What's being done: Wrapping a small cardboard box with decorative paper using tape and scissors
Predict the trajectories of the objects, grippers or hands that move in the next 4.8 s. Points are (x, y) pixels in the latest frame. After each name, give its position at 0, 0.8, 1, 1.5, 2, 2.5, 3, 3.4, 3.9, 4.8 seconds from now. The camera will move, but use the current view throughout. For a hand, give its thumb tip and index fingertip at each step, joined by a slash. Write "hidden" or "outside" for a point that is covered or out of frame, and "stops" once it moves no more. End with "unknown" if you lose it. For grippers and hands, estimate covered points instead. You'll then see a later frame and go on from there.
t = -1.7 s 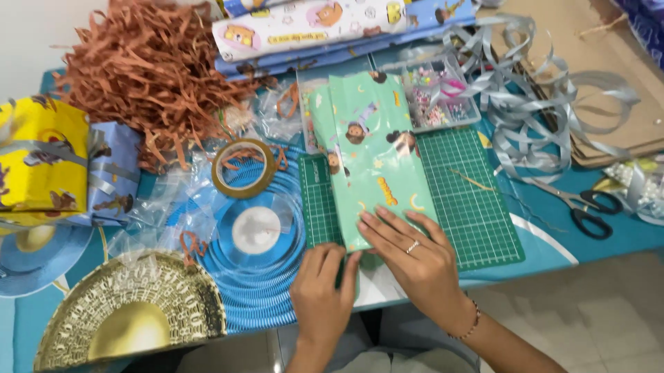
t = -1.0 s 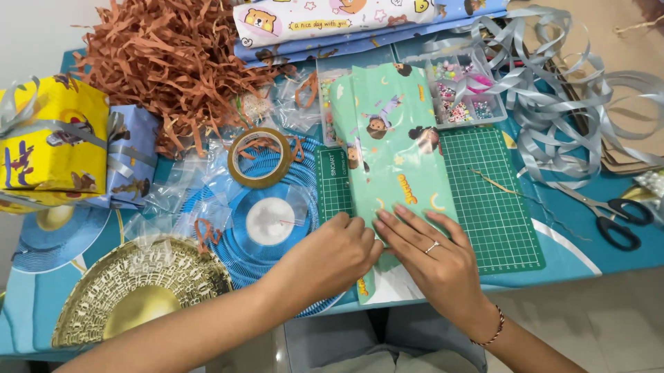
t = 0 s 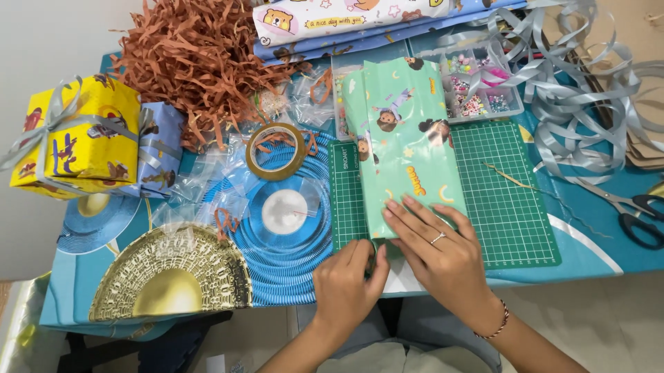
box wrapped in mint green cartoon paper: (408, 155) (406, 155) (405, 156) (404, 154) (414, 157) (408, 165) (405, 167) (401, 170) stops
left hand: (381, 247)/(367, 266) (374, 256)/(384, 264) (372, 257)/(384, 262) (385, 247)/(377, 263) (402, 267)/(401, 258) (404, 259)/(395, 271) (389, 249)/(375, 255) (395, 256)/(371, 259) (405, 264)/(386, 242) (410, 241)/(388, 248)
right hand: (395, 232)/(384, 212) (387, 262)/(396, 254) (384, 257)/(398, 260) (389, 261)/(402, 271) (418, 261)/(424, 271) (436, 261)/(428, 260) (422, 260)/(422, 269) (416, 259)/(417, 268) (413, 262)/(418, 277) (425, 242)/(433, 243)

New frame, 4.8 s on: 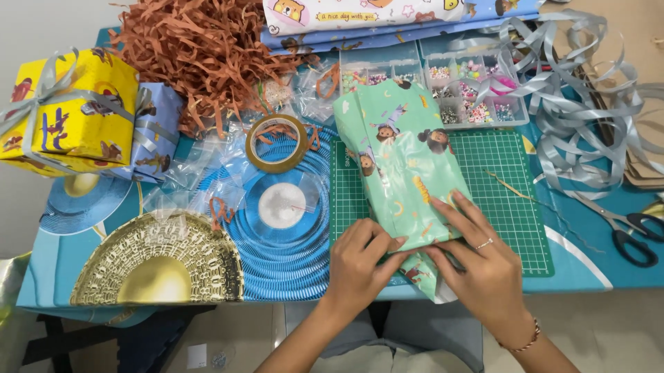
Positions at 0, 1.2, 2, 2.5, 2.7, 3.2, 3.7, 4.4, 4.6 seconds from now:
box wrapped in mint green cartoon paper: (406, 170) (406, 172) (410, 168) (416, 168) (419, 170) (419, 167) (419, 171) stops
left hand: (411, 243)/(388, 248) (411, 242)/(386, 253) (411, 241)/(391, 250) (417, 226)/(393, 224) (419, 213)/(385, 214) (420, 209)/(381, 212) (418, 207)/(379, 212) (411, 214)/(372, 218) (414, 220)/(374, 222)
right hand: (426, 245)/(434, 246) (432, 277)/(447, 282) (404, 287)/(405, 271) (414, 273)/(425, 269) (424, 308)/(462, 244) (416, 266)/(416, 260) (418, 267)/(414, 262) (463, 287)/(444, 284) (464, 308)/(443, 299)

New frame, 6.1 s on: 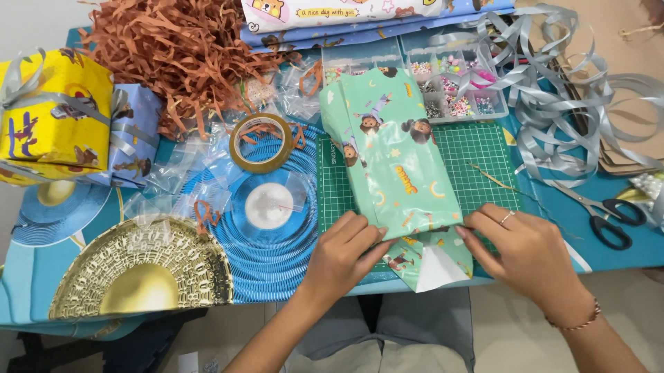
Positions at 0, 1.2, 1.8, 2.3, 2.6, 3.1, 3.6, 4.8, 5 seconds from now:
left hand: (392, 238)/(375, 242) (394, 234)/(376, 248) (394, 235)/(377, 245) (398, 236)/(384, 236) (401, 238)/(389, 234) (426, 242)/(397, 237) (421, 230)/(424, 218) (392, 243)/(403, 223) (393, 241)/(407, 218)
right hand: (462, 232)/(472, 232) (434, 245)/(438, 269) (433, 248)/(426, 250) (443, 237)/(441, 229) (437, 232)/(441, 229) (433, 225)/(442, 214) (442, 231)/(442, 210) (429, 226)/(435, 232) (422, 234)/(429, 236)

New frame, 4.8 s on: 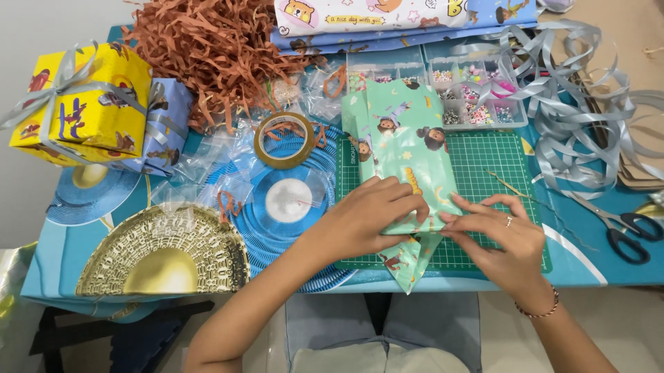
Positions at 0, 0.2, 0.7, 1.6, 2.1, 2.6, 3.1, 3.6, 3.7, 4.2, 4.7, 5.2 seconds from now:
box wrapped in mint green cartoon paper: (403, 164) (401, 162) (402, 162) (403, 161) (401, 162) (399, 164) (402, 162) (415, 133) (412, 123) (416, 108) (415, 110) (408, 132)
left hand: (407, 242)/(419, 222) (407, 240)/(423, 217) (415, 235)/(410, 237) (417, 239)/(409, 240) (409, 229)/(388, 221) (405, 231)/(389, 219) (407, 247)/(396, 231) (404, 198)/(397, 190) (406, 179)/(394, 179) (402, 142)/(388, 146) (398, 152)/(386, 153) (401, 196)/(389, 193)
right hand: (444, 227)/(450, 232) (436, 235)/(444, 236) (419, 239)/(424, 239) (420, 227)/(437, 210) (430, 228)/(435, 217) (408, 263)/(402, 251) (419, 243)/(408, 243) (438, 178)/(447, 161) (437, 158)/(449, 133) (504, 123)/(480, 99) (446, 149)/(455, 141) (439, 190)/(442, 186)

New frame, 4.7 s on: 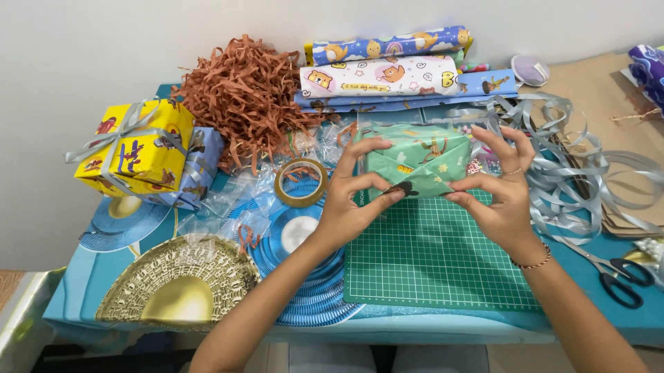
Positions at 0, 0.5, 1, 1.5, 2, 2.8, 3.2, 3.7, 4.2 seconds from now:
box wrapped in mint green cartoon paper: (417, 159) (411, 176) (415, 197) (419, 195) (418, 197) (410, 199) stops
left hand: (403, 192)/(394, 192) (406, 230)/(396, 227) (415, 268)/(411, 271) (414, 268)/(411, 272) (416, 269)/(413, 271) (414, 279)/(415, 282) (409, 274)/(410, 274) (414, 282)/(412, 280) (409, 282)/(405, 282)
right hand: (444, 191)/(451, 185) (439, 227)/(442, 224) (441, 277)/(439, 266) (421, 276)/(422, 264) (419, 278)/(423, 270) (418, 282)/(415, 279) (419, 276)/(425, 268) (416, 277)/(420, 279) (419, 293)/(419, 283)

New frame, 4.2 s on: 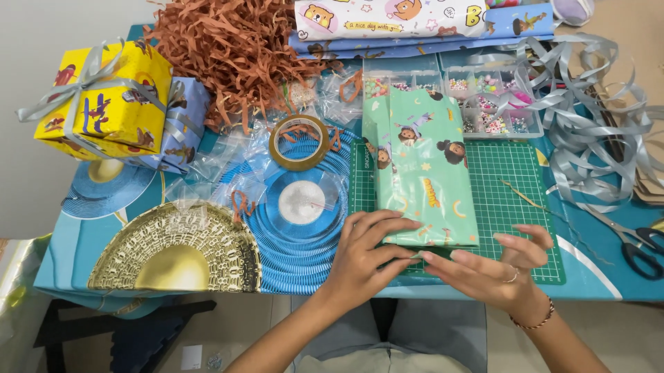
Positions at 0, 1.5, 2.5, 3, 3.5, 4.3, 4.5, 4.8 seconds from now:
box wrapped in mint green cartoon paper: (422, 170) (422, 171) (427, 171) (438, 168) (442, 167) (411, 193) (414, 197) (411, 205)
black-handled scissors: (621, 235) (621, 235) (621, 235) (621, 235) (621, 235) (621, 234) (617, 236) (607, 223)
left hand: (416, 258)/(412, 258) (421, 254)/(419, 251) (417, 243)/(426, 231) (433, 221)/(428, 195) (440, 213)/(433, 186) (394, 282)/(391, 271) (397, 278)/(391, 264) (405, 281)/(393, 256)
right hand: (425, 267)/(427, 259) (434, 260)/(437, 251) (433, 260)/(456, 219) (456, 246)/(501, 189) (504, 224)/(494, 190) (643, 263)/(653, 242) (638, 263)/(652, 245) (634, 250)/(644, 230)

